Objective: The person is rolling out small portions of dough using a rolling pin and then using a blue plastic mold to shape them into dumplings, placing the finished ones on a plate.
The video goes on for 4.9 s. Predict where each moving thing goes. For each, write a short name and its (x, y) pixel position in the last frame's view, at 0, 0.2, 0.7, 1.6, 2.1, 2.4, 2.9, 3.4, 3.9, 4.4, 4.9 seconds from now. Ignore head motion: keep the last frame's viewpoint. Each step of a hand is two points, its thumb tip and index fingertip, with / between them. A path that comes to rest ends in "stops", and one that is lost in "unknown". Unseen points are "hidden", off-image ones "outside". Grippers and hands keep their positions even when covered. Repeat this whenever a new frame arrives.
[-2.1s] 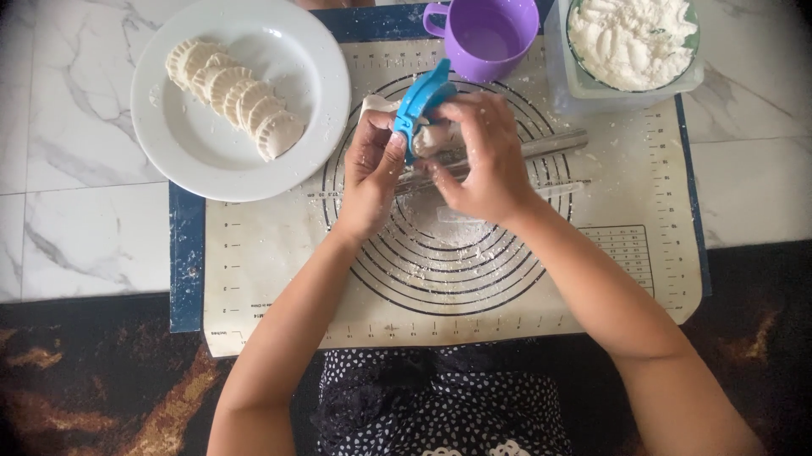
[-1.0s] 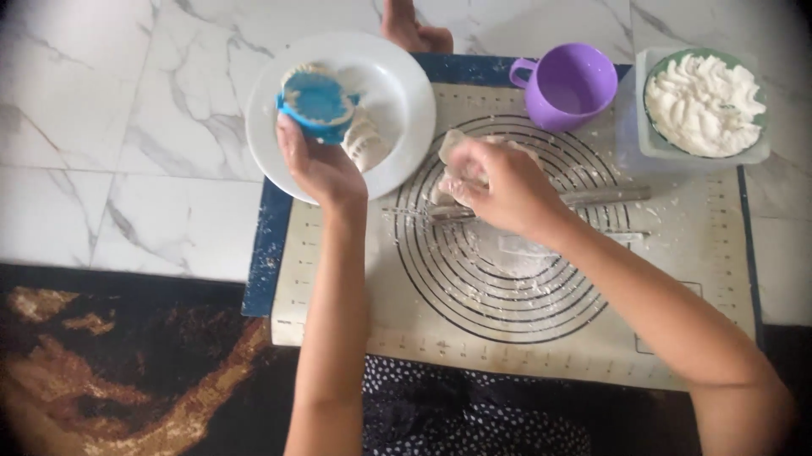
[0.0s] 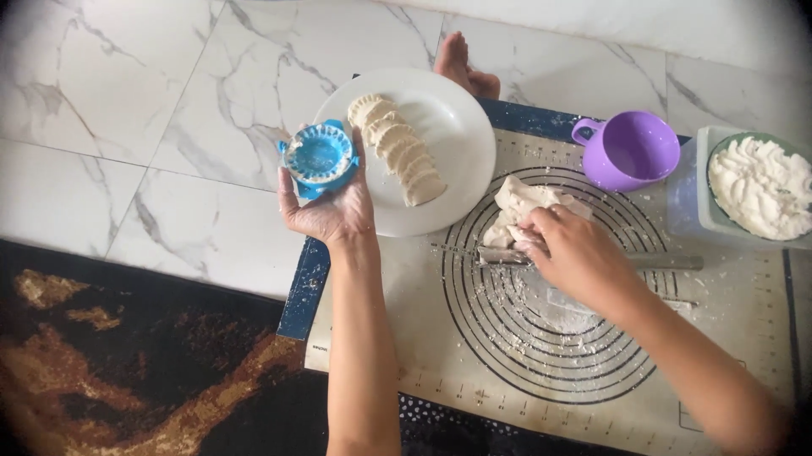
blue plastic dumpling mold: (320, 156) (324, 156) (334, 153) (502, 212) (534, 221) (536, 225) (543, 233) (546, 239) (538, 242) (541, 249) (543, 254)
crimped white dumpling: hidden (525, 227) (403, 98) (425, 97) stops
clear plastic knife: (606, 304) (606, 304) (606, 304) (590, 318) (531, 217) (527, 220) (526, 220) (580, 248) (581, 247) (574, 252) (586, 251)
left hand: (282, 172)/(288, 141) (285, 168)/(290, 140) (296, 160)/(313, 126) (471, 194)/(518, 166) (533, 217)/(550, 193) (536, 218)/(553, 198) (553, 222)/(567, 202) (552, 235)/(566, 212) (534, 222)/(555, 217) (544, 222)/(554, 224) (538, 215)/(558, 225)
right hand: (536, 246)/(530, 228) (545, 233)/(533, 217) (420, 96)/(412, 87) (603, 320)/(592, 310) (575, 224)/(568, 211) (580, 227)/(567, 211) (580, 225)/(564, 213) (597, 227)/(574, 216) (592, 225)/(572, 217) (581, 232)/(559, 220) (593, 232)/(571, 228)

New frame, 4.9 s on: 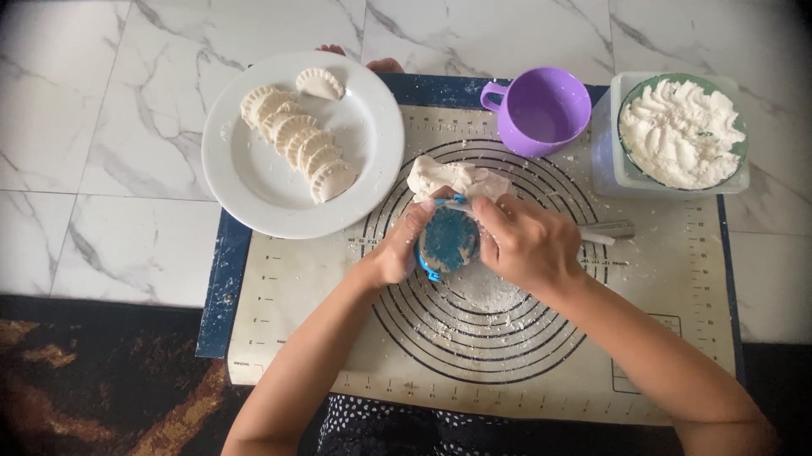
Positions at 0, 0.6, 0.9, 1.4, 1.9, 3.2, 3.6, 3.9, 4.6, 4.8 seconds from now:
blue plastic dumpling mold: (447, 238) (446, 245) (442, 249) (440, 257) (438, 265) (420, 210) stops
clear plastic knife: (527, 222) (533, 224) (527, 218) (522, 210) (523, 178) (516, 230) (510, 236) (512, 236) (540, 226) (540, 224)
left hand: (428, 200)/(466, 204) (433, 198)/(465, 220) (438, 193)/(468, 215) (420, 187)/(454, 197) (421, 183)/(453, 189) (437, 252)/(444, 167) (421, 249)/(437, 174) (421, 245)/(438, 174) (409, 219)/(430, 165) (408, 219)/(429, 165)
right hand: (501, 207)/(478, 206) (497, 211)/(463, 201) (500, 210)/(463, 200) (483, 210)/(459, 211) (449, 207)/(457, 210) (457, 225)/(463, 224) (457, 222)/(450, 225) (464, 221)/(455, 228) (459, 204)/(454, 207) (459, 208)/(454, 212)

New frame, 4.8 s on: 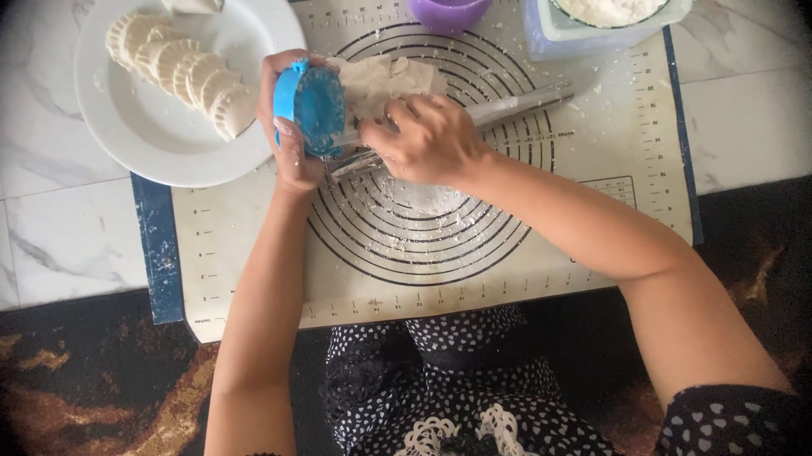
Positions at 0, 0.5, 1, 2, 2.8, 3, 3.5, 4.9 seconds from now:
blue plastic dumpling mold: (310, 109) (315, 108) (321, 109) (316, 111) (322, 121) (317, 120) (318, 121) (334, 121)
clear plastic knife: (472, 113) (472, 114) (476, 112) (440, 112) (434, 116) (429, 121) (431, 125) (426, 115)
left hand: (288, 123)/(313, 60) (290, 124)/(319, 62) (300, 119)/(325, 60) (292, 120)/(333, 73) (300, 131)/(346, 83) (277, 116)/(333, 72) (304, 132)/(338, 80) (319, 135)/(353, 81)
right hand: (379, 113)/(376, 121) (378, 113)/(377, 120) (378, 114)/(375, 118) (387, 117)/(381, 128) (383, 129)/(375, 134) (370, 121)/(366, 133) (380, 130)/(370, 132) (375, 110)/(359, 97)

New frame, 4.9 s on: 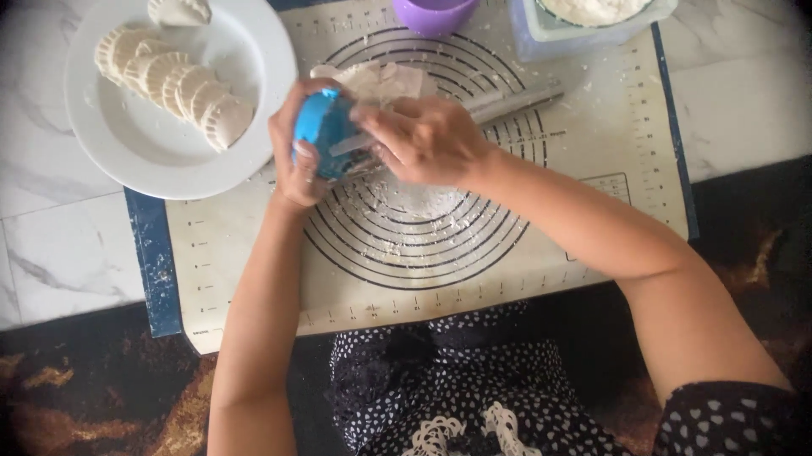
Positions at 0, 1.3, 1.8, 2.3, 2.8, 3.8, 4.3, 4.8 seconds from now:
blue plastic dumpling mold: (326, 132) (294, 114) (239, 84) (262, 87) (266, 79) stops
clear plastic knife: (419, 122) (492, 92) (436, 61) (488, 65) stops
metal rolling pin: (454, 128) (454, 128) (454, 128) (442, 131) (481, 157) stops
small ball of dough: hidden hidden (329, 143) (329, 143) (329, 143) (350, 148) (356, 147) (376, 138)
left hand: (312, 148)/(344, 91) (313, 117)/(290, 65) (202, 80)/(194, 52) (231, 73)/(222, 50) (238, 80)/(225, 59) (246, 82)/(213, 49) (250, 83)/(223, 53) (292, 86)/(227, 52)
right hand: (368, 117)/(350, 106) (411, 65)/(400, 62) (452, 66)/(455, 31) (395, 153)/(394, 120) (431, 192)/(442, 162) (354, 146)/(351, 148) (367, 139)/(361, 149) (388, 137)/(384, 140)

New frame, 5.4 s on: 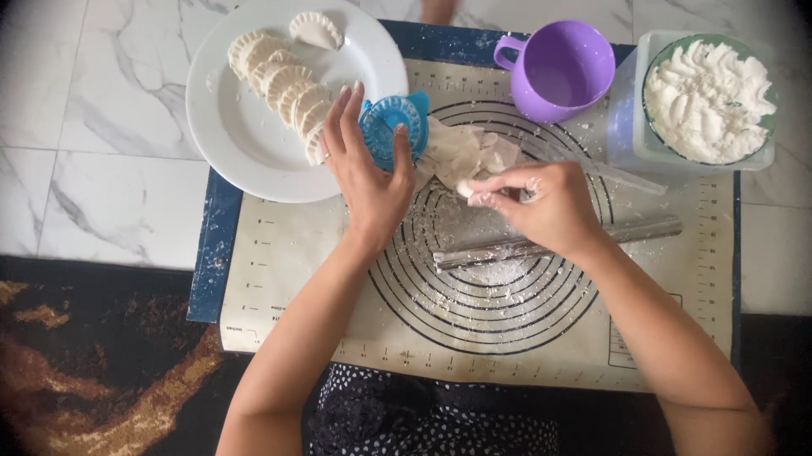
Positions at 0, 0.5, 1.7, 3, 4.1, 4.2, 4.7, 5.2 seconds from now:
metal rolling pin: (558, 243) (558, 243) (566, 190) (581, 185) stops
small ball of dough: (468, 189) (431, 193) hidden (517, 171) (528, 160) (511, 179) (447, 214) (449, 211)
flat scrap of dough: hidden hidden (461, 222) (436, 182) (460, 214) (460, 214) hidden hidden
left hand: (401, 128)/(361, 84) (406, 130)/(370, 88) (448, 240)/(470, 209) (446, 197)/(442, 169) (447, 215)/(461, 187) (443, 195)/(449, 164) (429, 163)/(430, 145) (429, 181)/(436, 144)
right hand: (484, 193)/(479, 188) (463, 199)/(451, 200) (555, 198)/(559, 191) (518, 174)/(509, 159) (515, 165)/(510, 149) (502, 185)/(494, 169) (460, 220)/(438, 208) (465, 223)/(442, 207)

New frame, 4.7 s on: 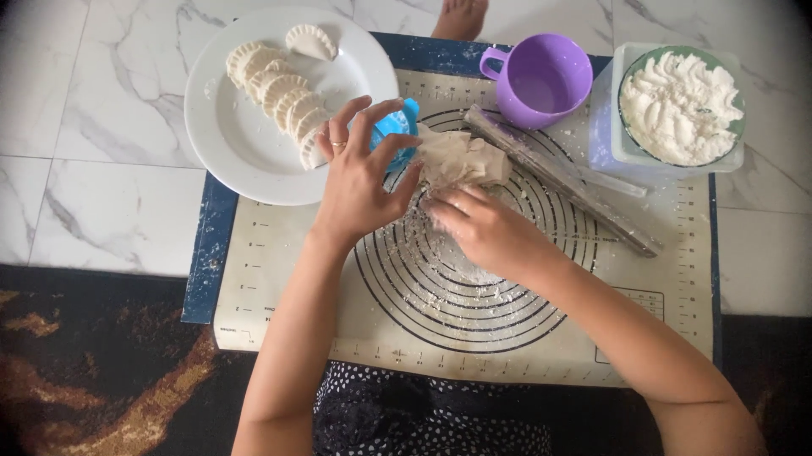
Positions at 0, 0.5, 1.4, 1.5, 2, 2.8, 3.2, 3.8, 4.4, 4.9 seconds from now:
small ball of dough: (436, 213) (438, 211) (462, 206) (454, 206) (439, 204) (441, 212) (442, 217) (463, 217) (466, 211) (519, 190)
left hand: (416, 163)/(417, 145) (418, 180)/(424, 144) (436, 161)/(416, 106) (435, 156)/(416, 109) (432, 147)/(408, 108) (434, 142)/(397, 103) (435, 148)/(397, 107) (462, 195)/(458, 168) (451, 190)/(450, 167) (448, 189)/(446, 162)
right hand: (449, 218)/(427, 207) (454, 221)/(431, 207) (479, 216)/(457, 198) (469, 213)/(446, 190) (457, 208)/(435, 193) (419, 210)/(407, 183) (444, 217)/(438, 204) (481, 219)/(457, 208) (488, 213)/(470, 208) (536, 203)/(522, 187)

